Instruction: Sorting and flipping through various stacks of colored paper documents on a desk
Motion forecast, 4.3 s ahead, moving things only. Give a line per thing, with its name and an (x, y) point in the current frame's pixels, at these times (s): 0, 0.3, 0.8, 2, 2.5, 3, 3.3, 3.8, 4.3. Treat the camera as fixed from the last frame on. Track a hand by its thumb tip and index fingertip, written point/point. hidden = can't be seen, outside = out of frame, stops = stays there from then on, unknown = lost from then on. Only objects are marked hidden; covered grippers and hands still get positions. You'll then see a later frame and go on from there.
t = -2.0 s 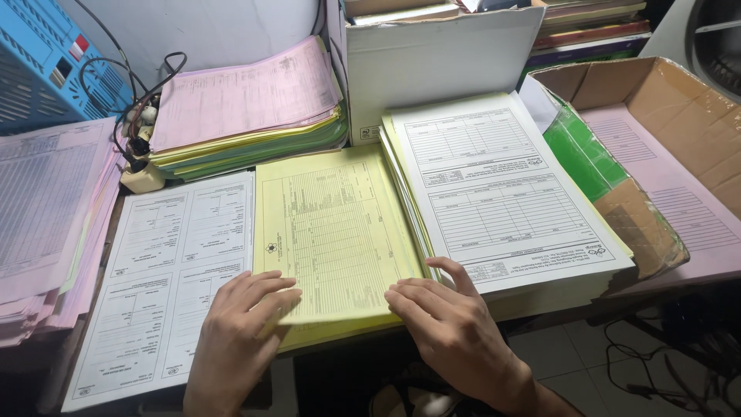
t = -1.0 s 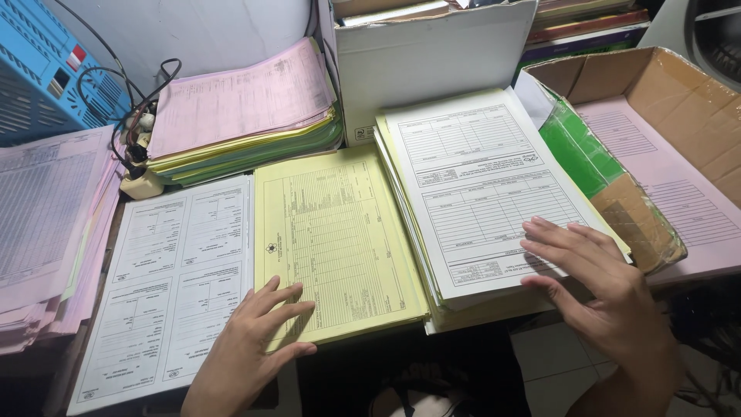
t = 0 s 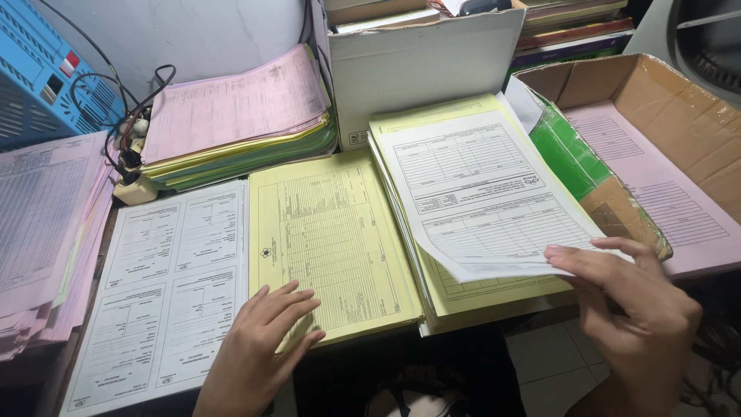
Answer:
white printed form sheet: (482, 197) (449, 209) (389, 222) (200, 267) (171, 276) (175, 276) (168, 279) (168, 288) (168, 288)
left hand: (323, 335)/(322, 304) (413, 358)/(422, 345) (369, 325)/(378, 312) (147, 371)/(165, 343) (120, 393)/(141, 354) (198, 390)/(197, 332) (183, 396)/(183, 341) (247, 369)/(236, 320) (309, 348)/(308, 307)
right hand: (567, 261)/(552, 262) (472, 318)/(449, 307) (453, 326)/(447, 309) (521, 289)/(521, 254) (520, 288)/(520, 254) (520, 290)/(518, 254) (539, 286)/(521, 256) (586, 268)/(561, 268) (578, 273)/(561, 273)

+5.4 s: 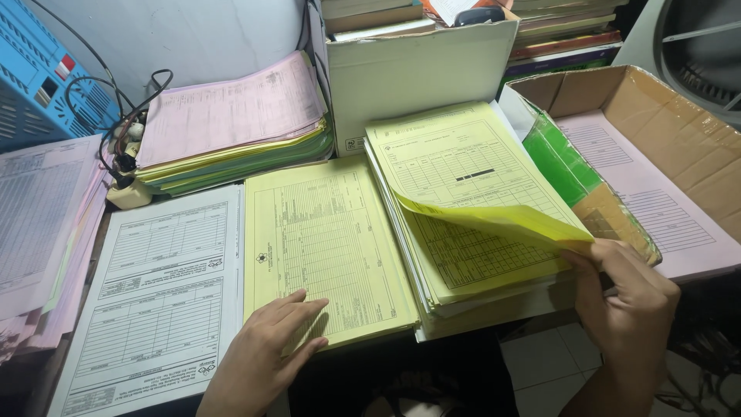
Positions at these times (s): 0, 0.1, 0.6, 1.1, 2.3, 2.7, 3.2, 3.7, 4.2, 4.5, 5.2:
bunch of yellow grid forms: (476, 197) (475, 194) (473, 189) (478, 198) (474, 192) (471, 192) (463, 205) (456, 217) (455, 221) (454, 221) (452, 213)
left hand: (326, 343)/(328, 303) (326, 343)/(329, 303) (326, 343)/(328, 304) (327, 344)/(329, 303) (326, 344)/(328, 304) (327, 345)/(329, 303) (394, 322)/(378, 268) (382, 309)/(404, 291) (393, 317)/(413, 285) (439, 358)/(423, 293) (424, 336)/(417, 285)
right hand: (575, 247)/(572, 250) (572, 247)/(583, 245) (528, 288)/(521, 279) (548, 261)/(544, 265) (549, 252)/(561, 258) (551, 255)/(536, 253) (536, 278)/(512, 282) (597, 317)/(553, 260) (579, 318)/(529, 273) (524, 342)/(521, 285) (527, 327)/(523, 281)

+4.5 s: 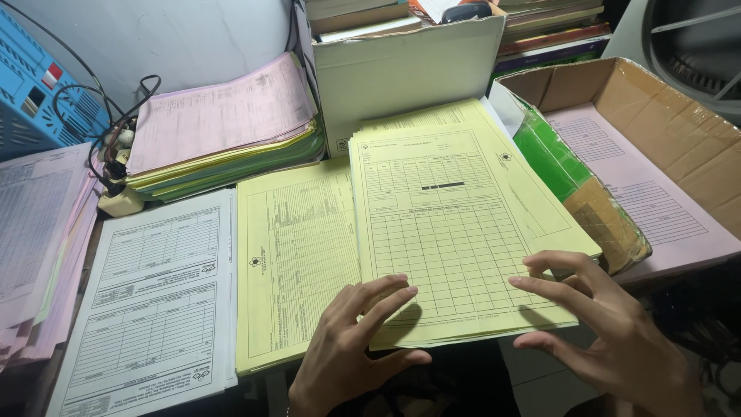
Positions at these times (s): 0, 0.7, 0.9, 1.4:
left hand: (432, 357)/(415, 292) (417, 335)/(408, 284) (415, 331)/(397, 272) (381, 303)/(391, 294)
right hand: (518, 339)/(513, 281) (520, 323)/(515, 278) (521, 321)/(514, 278) (542, 290)/(520, 291)

